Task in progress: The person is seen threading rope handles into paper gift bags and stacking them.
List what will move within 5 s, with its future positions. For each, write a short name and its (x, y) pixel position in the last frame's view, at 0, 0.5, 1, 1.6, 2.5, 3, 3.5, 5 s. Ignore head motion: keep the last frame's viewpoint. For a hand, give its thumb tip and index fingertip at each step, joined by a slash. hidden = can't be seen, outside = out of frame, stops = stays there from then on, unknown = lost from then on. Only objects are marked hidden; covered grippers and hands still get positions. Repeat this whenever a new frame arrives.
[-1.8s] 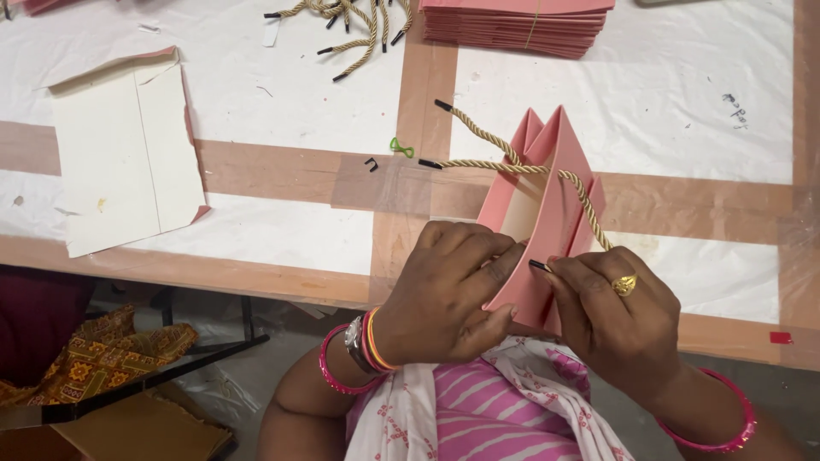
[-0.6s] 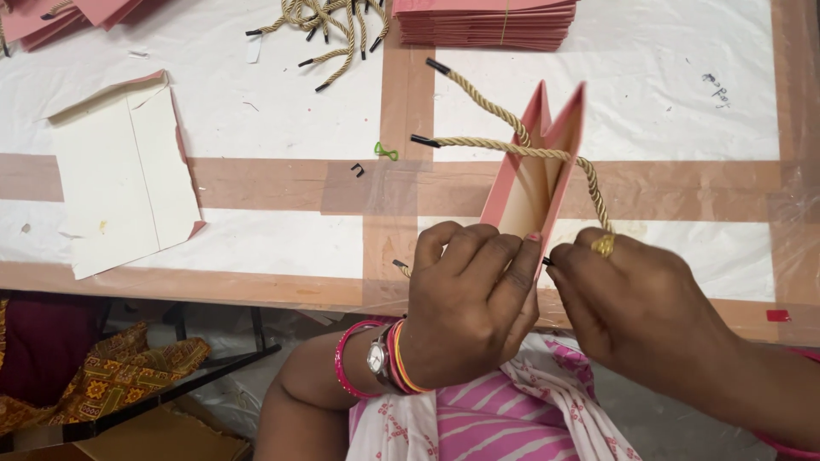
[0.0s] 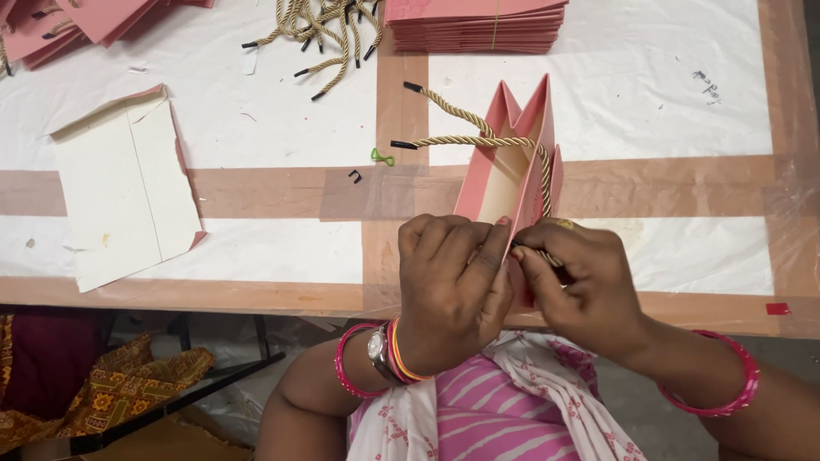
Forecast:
pink paper gift bag: (512, 186) (510, 176) (529, 202) (533, 212) (538, 226) (567, 245) (567, 210) (511, 209)
gold rope handle: (532, 146) (529, 143) (543, 162) (545, 172) (556, 185) (590, 212) (608, 177) (524, 221)
left hand: (506, 266)/(507, 216) (506, 267)/(505, 213) (496, 298)/(505, 233) (478, 279)/(504, 240) (503, 264)/(500, 254) (455, 213)/(448, 210) (515, 310)/(505, 203) (429, 263)/(419, 262)
right hand: (523, 253)/(518, 249) (517, 252)/(512, 231) (531, 262)/(529, 246) (528, 258)/(527, 250) (530, 292)/(514, 254) (577, 310)/(560, 291) (550, 267)/(549, 240) (540, 295)/(553, 289)

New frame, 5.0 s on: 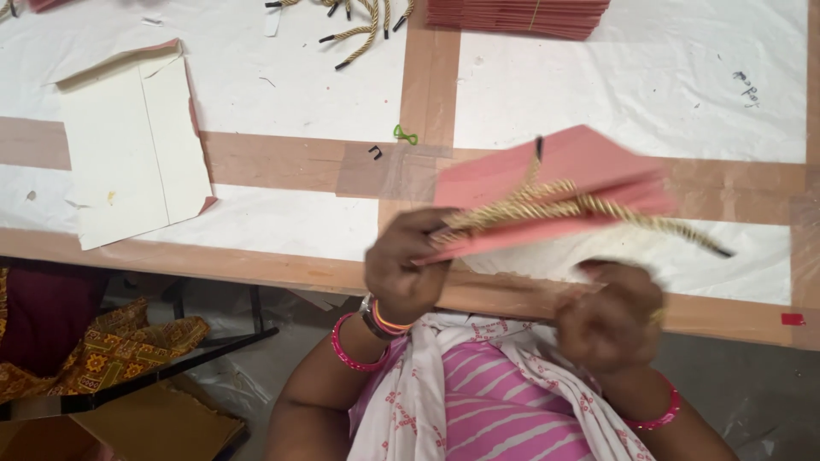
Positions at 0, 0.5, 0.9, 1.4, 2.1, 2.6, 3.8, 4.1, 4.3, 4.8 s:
pink paper gift bag: (551, 195) (565, 220) (588, 215) (592, 204) (588, 207) (590, 207) (622, 96) (574, 119) (562, 166) outside
gold rope handle: (564, 207) (521, 193) (518, 201) (524, 187) (528, 184) (525, 187) outside (628, 26) (668, 93) outside
left hand: (457, 244)/(450, 241) (483, 227)/(477, 213) (505, 165)/(505, 155) (501, 171)/(508, 157) (500, 169)/(515, 156) (523, 177)/(506, 153) (523, 163)/(525, 108) (502, 141)/(503, 103) (458, 145)/(466, 115) outside
right hand: (565, 285)/(584, 280) (576, 185)/(615, 135) (518, 168)/(533, 119) (504, 180)/(519, 137) (509, 189)/(521, 140) (550, 161)/(566, 118) (706, 82)/(717, 88) (665, 92)/(662, 89) (663, 97)/(656, 99) (624, 117)/(622, 121)

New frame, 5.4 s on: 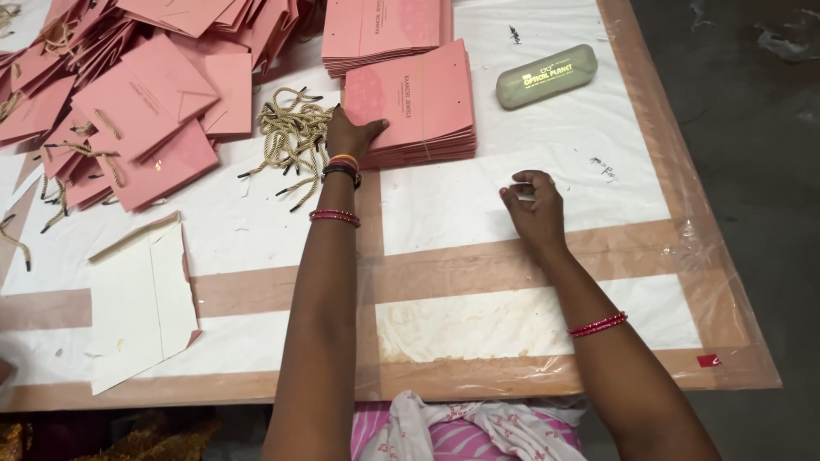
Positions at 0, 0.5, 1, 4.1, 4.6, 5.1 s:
banded stack of pink bags: (410, 105) (422, 105) (420, 105) (395, 155) stops
left hand: (388, 123)/(353, 116) (411, 136)/(369, 97) (431, 152)/(405, 109) unknown
right hand: (503, 191)/(514, 180) (504, 186)/(510, 181) (500, 191)/(504, 190) (462, 180)/(465, 176) (467, 176)/(471, 175) (477, 186)/(482, 187)

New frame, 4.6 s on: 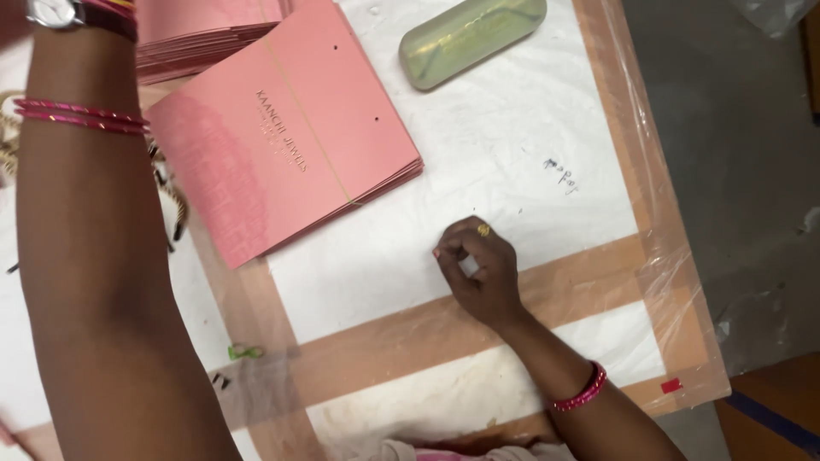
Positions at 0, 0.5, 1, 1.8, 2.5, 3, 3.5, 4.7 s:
loose bunch of pink bags: hidden hidden (364, 244) (396, 199) (409, 235) (364, 287) (303, 299) outside
pink paper gift bag: hidden hidden hidden hidden hidden hidden (359, 192) (429, 381)
right hand: (440, 248)/(447, 252) (452, 254)/(461, 259) (485, 236)/(496, 220) (482, 269)/(489, 206) (475, 328)/(444, 223) (416, 238)/(383, 203) (356, 199)/(319, 185) (482, 351)/(470, 316)

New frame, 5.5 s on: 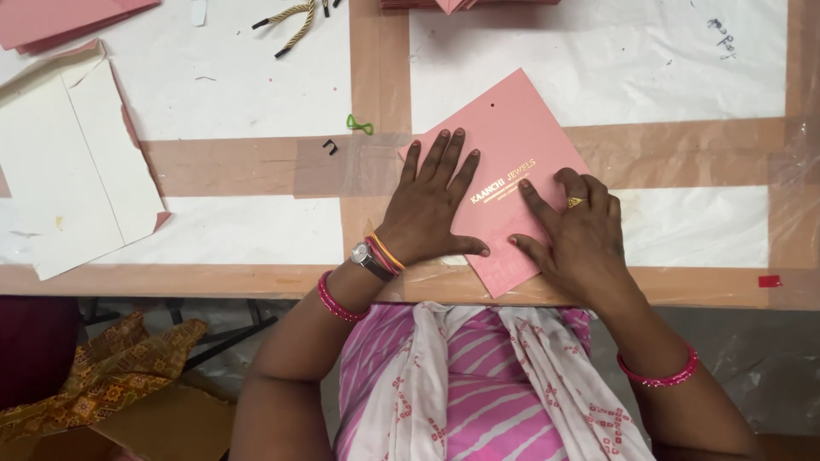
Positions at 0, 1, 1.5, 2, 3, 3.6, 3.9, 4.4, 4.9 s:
pink paper gift bag: (502, 182) (502, 179) (519, 175) (526, 162) (495, 166) (495, 166) (495, 166) (496, 158) (507, 207)
gold rope handle: hidden hidden hidden hidden (442, 178) (666, 243) (698, 250) (651, 226) (549, 221)
green rubber band: (359, 124) (359, 124) (359, 124) (359, 124) (342, 128) (293, 87) (256, 58) stops
left hand: (487, 256)/(472, 150) (493, 258)/(473, 152) (484, 180)/(454, 100) (414, 154)/(407, 134) (460, 249)/(463, 238) (397, 159)/(406, 135) (396, 138)/(381, 105) (442, 167)/(414, 108) (460, 222)/(467, 156)
right hand: (513, 238)/(526, 186) (524, 252)/(585, 172) (510, 275)/(559, 200) (569, 224)/(604, 172) (508, 271)/(536, 239) (721, 241)/(718, 230) (611, 201)/(612, 195) (532, 192)/(531, 181) (535, 211)/(544, 210)

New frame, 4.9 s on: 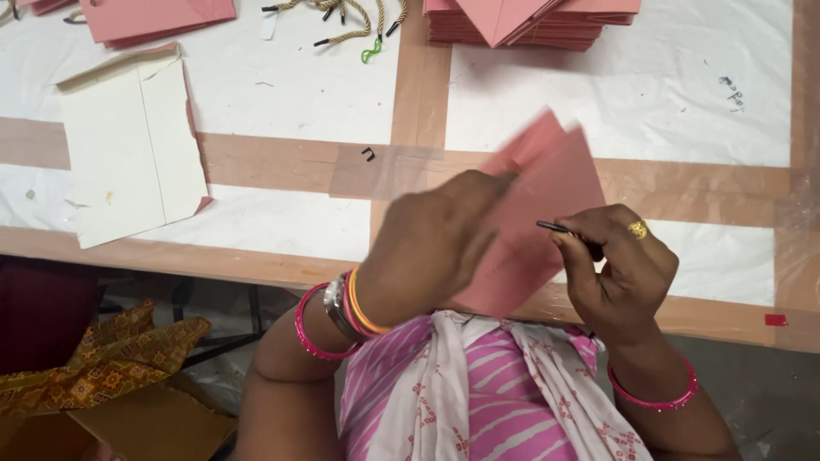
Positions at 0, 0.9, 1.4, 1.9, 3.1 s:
pink paper gift bag: (536, 215) (556, 237) (560, 224) (546, 230) (540, 243)
gold rope handle: (570, 233) (574, 251) (566, 249) hidden hidden
left hand: (490, 228)/(502, 168) (527, 255)/(538, 224) (536, 270)/(550, 233) (519, 263)/(536, 219) (521, 263)/(536, 225)
right hand: (557, 224)/(566, 223) (565, 247)/(578, 252) (564, 250)/(567, 259) (544, 236)/(546, 244) (543, 246)/(544, 245)

